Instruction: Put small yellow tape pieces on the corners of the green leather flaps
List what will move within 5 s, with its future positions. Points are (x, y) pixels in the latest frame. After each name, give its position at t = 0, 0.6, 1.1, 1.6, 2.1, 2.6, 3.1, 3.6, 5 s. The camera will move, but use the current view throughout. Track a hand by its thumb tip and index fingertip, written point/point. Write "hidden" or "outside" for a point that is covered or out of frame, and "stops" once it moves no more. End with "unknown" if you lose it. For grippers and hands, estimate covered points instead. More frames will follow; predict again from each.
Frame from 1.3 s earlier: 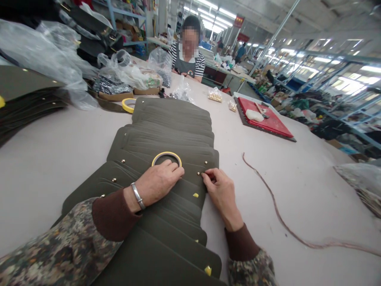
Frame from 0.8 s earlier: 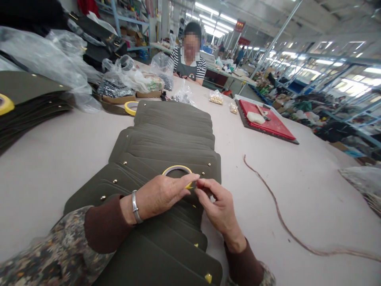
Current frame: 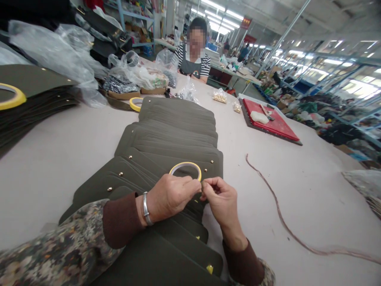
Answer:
yellow tape roll: (185, 173) (178, 173) (177, 173) (183, 172) (183, 175) (183, 170) (181, 171) (180, 171) (186, 171)
small yellow tape piece: hidden (202, 194) (202, 195) hidden hidden hidden (200, 202) (200, 202) hidden
left hand: (196, 189)/(195, 192) (189, 191)/(187, 193) (189, 191)/(187, 192) (190, 189)/(193, 190) (193, 191)/(201, 177) (193, 187)/(194, 192) (188, 187)/(190, 189) (186, 187)/(189, 190) (192, 186)/(203, 174)
right hand: (205, 183)/(205, 186) (204, 194)/(204, 198) (206, 194)/(207, 193) (202, 195)/(201, 199) (202, 191)/(196, 188) (201, 186)/(199, 189) (206, 178)/(205, 182) (208, 182)/(207, 181) (203, 187)/(198, 187)

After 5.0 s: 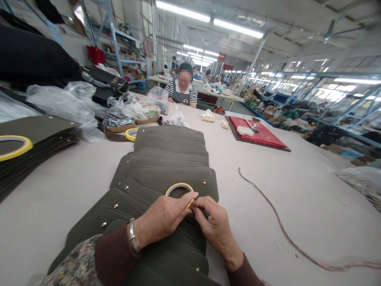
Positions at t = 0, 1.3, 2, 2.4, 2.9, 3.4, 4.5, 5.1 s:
small yellow tape piece: hidden (206, 208) (206, 206) (205, 216) (202, 231) stops
left hand: (187, 210)/(196, 196) (190, 210)/(190, 213) (192, 212)/(190, 214) (192, 212)/(190, 215) (190, 207)/(197, 198) (189, 208)/(195, 203) (185, 207)/(188, 210) (186, 205)/(187, 208)
right hand: (197, 209)/(192, 211) (207, 207)/(209, 213) (210, 204)/(212, 205) (206, 205)/(205, 209) (207, 206)/(205, 211) (198, 208)/(193, 212) (204, 196)/(203, 196) (203, 198)/(201, 201)

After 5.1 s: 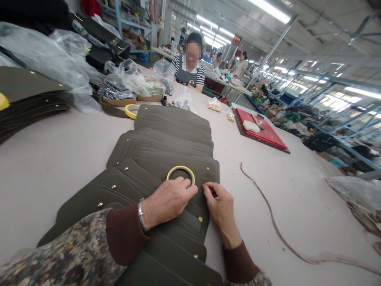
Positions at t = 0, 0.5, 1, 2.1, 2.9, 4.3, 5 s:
left hand: (188, 193)/(189, 196) (188, 188)/(191, 190) (194, 198)/(202, 186) (190, 193)/(190, 196) (193, 196)/(191, 199) (194, 196)/(196, 195) (187, 193)/(189, 194)
right hand: (206, 188)/(203, 191) (212, 188)/(210, 186) (202, 198)/(197, 197) (207, 193)/(205, 198) (207, 192)/(205, 196) (205, 198)/(200, 201) (208, 186)/(207, 189)

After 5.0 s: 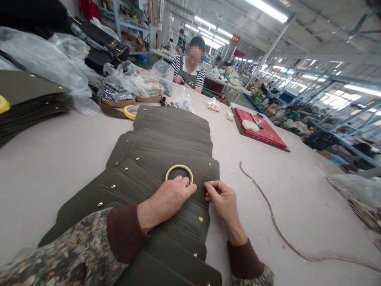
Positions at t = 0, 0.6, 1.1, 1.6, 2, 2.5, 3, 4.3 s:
yellow tape roll: (179, 176) (180, 177) (177, 163) (178, 158) (182, 167) (186, 174) (187, 171) (183, 172)
small yellow tape piece: (205, 184) (206, 184) (204, 200) (202, 219) stops
left hand: (187, 192)/(189, 193) (186, 194)/(189, 196) (187, 177)/(189, 177) (186, 171)/(189, 171) (187, 182)/(195, 181) (192, 188)/(200, 179) (195, 185)/(197, 190) (190, 188)/(190, 190)
right hand: (207, 184)/(206, 188) (210, 183)/(211, 183) (206, 183)/(205, 185) (216, 180)/(210, 177) (215, 182)/(211, 177) (202, 190)/(197, 191) (203, 187)/(202, 190) (209, 191)/(208, 196)

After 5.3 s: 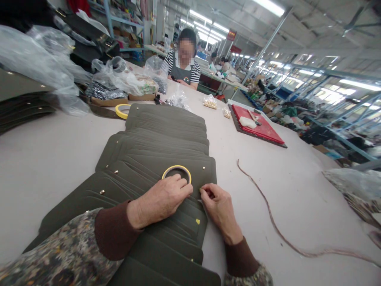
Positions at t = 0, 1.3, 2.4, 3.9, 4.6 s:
yellow tape roll: (177, 176) (176, 174) (172, 172) (178, 174) (186, 176)
left hand: (185, 192)/(185, 196) (185, 187)/(186, 194) (182, 185)/(182, 188) (187, 188)/(194, 178) (196, 190)/(194, 192)
right hand: (203, 191)/(201, 195) (194, 187)/(193, 189) (201, 174)/(201, 175) (196, 188)/(191, 189) (216, 178)/(215, 180)

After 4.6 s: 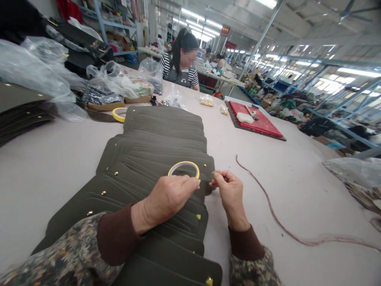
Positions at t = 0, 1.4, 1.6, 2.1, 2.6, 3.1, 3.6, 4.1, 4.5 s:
yellow tape roll: (184, 172) (176, 173) (176, 173) (175, 172) (179, 169) (180, 174) (179, 171) (175, 170) (175, 171)
small yellow tape piece: (213, 172) hidden hidden (202, 190) hidden hidden hidden hidden hidden
left hand: (194, 186)/(193, 187) (187, 190)/(185, 193) (186, 190)/(185, 193) (186, 189)/(186, 192) (185, 184)/(191, 182) (187, 189)/(196, 177) (188, 189)/(189, 194) (182, 184)/(184, 187) (182, 185)/(184, 188)
right hand: (214, 173)/(213, 175) (202, 190)/(202, 195) (201, 189)/(201, 192) (205, 193)/(203, 194) (202, 189)/(202, 198) (197, 189)/(190, 190) (197, 186)/(196, 188) (202, 175)/(203, 179) (203, 174)/(206, 171)

